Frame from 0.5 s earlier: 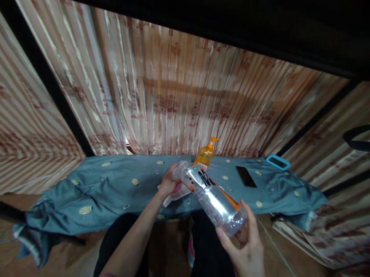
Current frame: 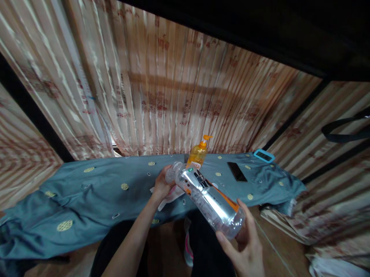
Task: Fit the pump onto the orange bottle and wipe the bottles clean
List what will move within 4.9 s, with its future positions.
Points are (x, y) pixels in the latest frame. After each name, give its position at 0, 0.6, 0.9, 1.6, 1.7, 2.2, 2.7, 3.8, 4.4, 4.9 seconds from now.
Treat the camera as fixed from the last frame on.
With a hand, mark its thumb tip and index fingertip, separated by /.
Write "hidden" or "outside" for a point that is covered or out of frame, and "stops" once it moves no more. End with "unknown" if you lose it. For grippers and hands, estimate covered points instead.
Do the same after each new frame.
right hand: (219, 226)/(239, 202) (221, 224)/(239, 203) (222, 223)/(240, 202) (222, 222)/(242, 203) (221, 222)/(242, 203) (221, 222)/(241, 202) (220, 222)/(241, 202) (225, 228)/(243, 209) (225, 227)/(247, 208) (224, 229)/(250, 205)

